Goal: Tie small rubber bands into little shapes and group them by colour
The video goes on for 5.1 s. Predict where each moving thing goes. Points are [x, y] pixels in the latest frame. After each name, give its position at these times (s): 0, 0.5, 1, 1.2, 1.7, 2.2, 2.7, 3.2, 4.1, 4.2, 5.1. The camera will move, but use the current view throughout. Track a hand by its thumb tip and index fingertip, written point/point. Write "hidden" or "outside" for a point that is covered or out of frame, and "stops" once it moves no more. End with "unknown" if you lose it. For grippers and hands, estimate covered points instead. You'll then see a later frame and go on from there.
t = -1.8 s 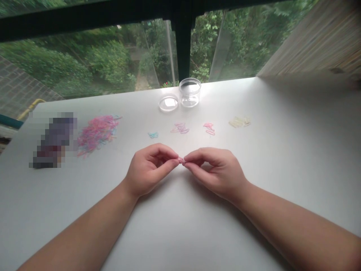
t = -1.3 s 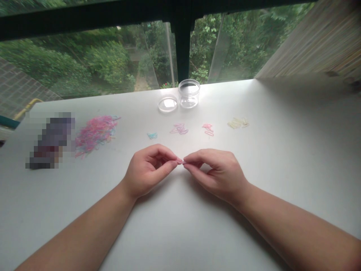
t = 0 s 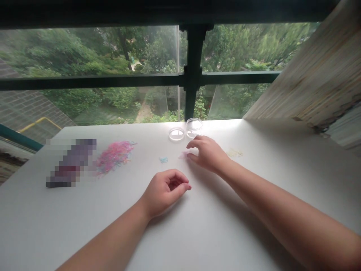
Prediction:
small lilac rubber band: hidden hidden [194, 141] [201, 163] [196, 183] [196, 182] [216, 165] [214, 161] [214, 166] [214, 168] [208, 171]
right hand: [189, 153]/[188, 149] [182, 156]/[180, 157] [194, 139]/[195, 142] [205, 161]/[204, 164] [202, 185]/[199, 182] [202, 186]/[201, 183] [221, 164]/[225, 163] [219, 162]/[223, 160] [219, 171]/[219, 168] [218, 171]/[217, 168] [214, 180]/[209, 167]

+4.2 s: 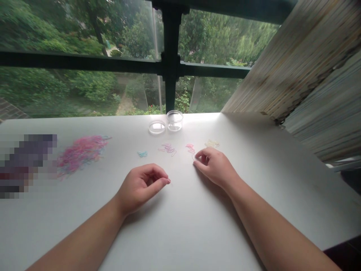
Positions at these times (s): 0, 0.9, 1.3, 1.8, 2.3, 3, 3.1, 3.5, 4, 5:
small pink rubber band: [170, 183] [170, 184] [171, 184] [163, 179] [137, 172] [105, 164] [105, 164] hidden hidden hidden
left hand: [167, 181]/[166, 182] [168, 182]/[167, 182] [170, 183]/[169, 181] [160, 176]/[161, 177] [82, 167]/[83, 163] [97, 161]/[96, 155] [97, 160]/[96, 154] [99, 166]/[102, 163] [106, 166]/[107, 163] [153, 157]/[154, 151]
right hand: [197, 162]/[196, 160] [193, 171]/[189, 159] [191, 166]/[191, 161] [194, 158]/[192, 160] [203, 151]/[196, 151] [193, 166]/[194, 165] [193, 166]/[194, 165] [191, 168]/[191, 168] [189, 168]/[189, 168] [194, 162]/[188, 163]

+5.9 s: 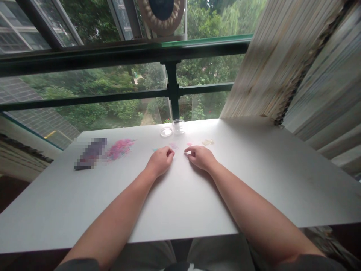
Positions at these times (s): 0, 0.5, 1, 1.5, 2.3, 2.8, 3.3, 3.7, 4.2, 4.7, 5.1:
small lilac rubber band: hidden hidden [181, 162] [182, 162] [186, 154] [186, 154] [184, 153] [181, 157] stops
left hand: [173, 154]/[173, 155] [178, 160]/[179, 160] [180, 162]/[179, 162] [177, 160]/[177, 161] [177, 159]/[178, 153] [175, 159]/[176, 157] [180, 160]/[179, 155] [180, 157]/[180, 157] [179, 156]/[179, 156] stops
right hand: [189, 156]/[185, 154] [185, 161]/[184, 162] [184, 163]/[184, 163] [186, 161]/[184, 162] [187, 153]/[189, 153] [188, 153]/[189, 152] [186, 153]/[188, 152] [184, 157]/[184, 157] [183, 157]/[182, 157] [180, 162]/[182, 159] [181, 159]/[182, 160]

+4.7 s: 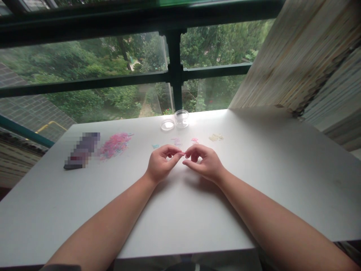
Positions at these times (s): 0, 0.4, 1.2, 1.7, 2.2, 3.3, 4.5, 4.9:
small lilac rubber band: [184, 154] [185, 155] [185, 157] [185, 158] [166, 158] [143, 150] stops
left hand: [182, 155]/[182, 153] [182, 156]/[181, 154] [183, 159]/[184, 157] [182, 160]/[183, 160] [161, 158]/[163, 158] [138, 155]/[146, 147] [143, 152]/[142, 154] [140, 151]/[141, 151]
right hand: [185, 162]/[187, 158] [187, 158]/[187, 159] [189, 162]/[190, 162] [191, 161]/[191, 162] [190, 162]/[190, 162] [190, 162]/[190, 163] stops

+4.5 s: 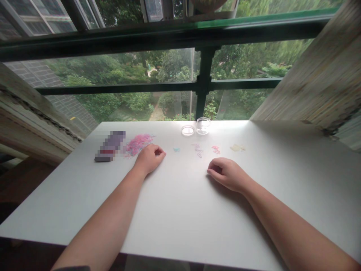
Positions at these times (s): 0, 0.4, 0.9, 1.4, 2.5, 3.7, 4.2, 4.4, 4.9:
small purple rubber band: hidden hidden hidden [200, 143] [172, 150] [185, 147] stops
left hand: [164, 154]/[163, 155] [162, 152]/[162, 152] [151, 149]/[155, 148] [156, 152]/[159, 151] [165, 157]/[167, 147] [162, 153]/[164, 153] [157, 155]/[162, 150] [157, 153]/[162, 148] [162, 156]/[167, 156]
right hand: [211, 171]/[212, 174] [211, 170]/[212, 173] [206, 145]/[203, 145] [201, 143]/[199, 144] [167, 153]/[169, 151] [180, 197]/[177, 195] [183, 191]/[181, 194] stops

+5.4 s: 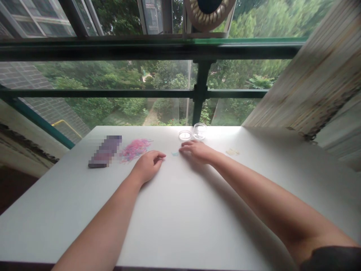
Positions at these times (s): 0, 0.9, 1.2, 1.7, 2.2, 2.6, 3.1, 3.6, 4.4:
small purple rubber band: hidden hidden [171, 148] [192, 143] [196, 151] [197, 158] [193, 150] hidden hidden
left hand: [163, 161]/[166, 158] [155, 156]/[157, 152] [153, 154]/[155, 151] [165, 161]/[164, 155] [164, 158]/[164, 157] [164, 158]/[164, 157] [164, 158]/[164, 157] [159, 155]/[163, 154] [143, 153]/[144, 149]
right hand: [193, 152]/[180, 151] [183, 143]/[176, 144] [173, 150]/[172, 146] [195, 144]/[193, 145] [198, 153]/[195, 152] [200, 160]/[198, 158] [197, 151]/[195, 151] [198, 148]/[193, 144] [195, 203]/[209, 206]

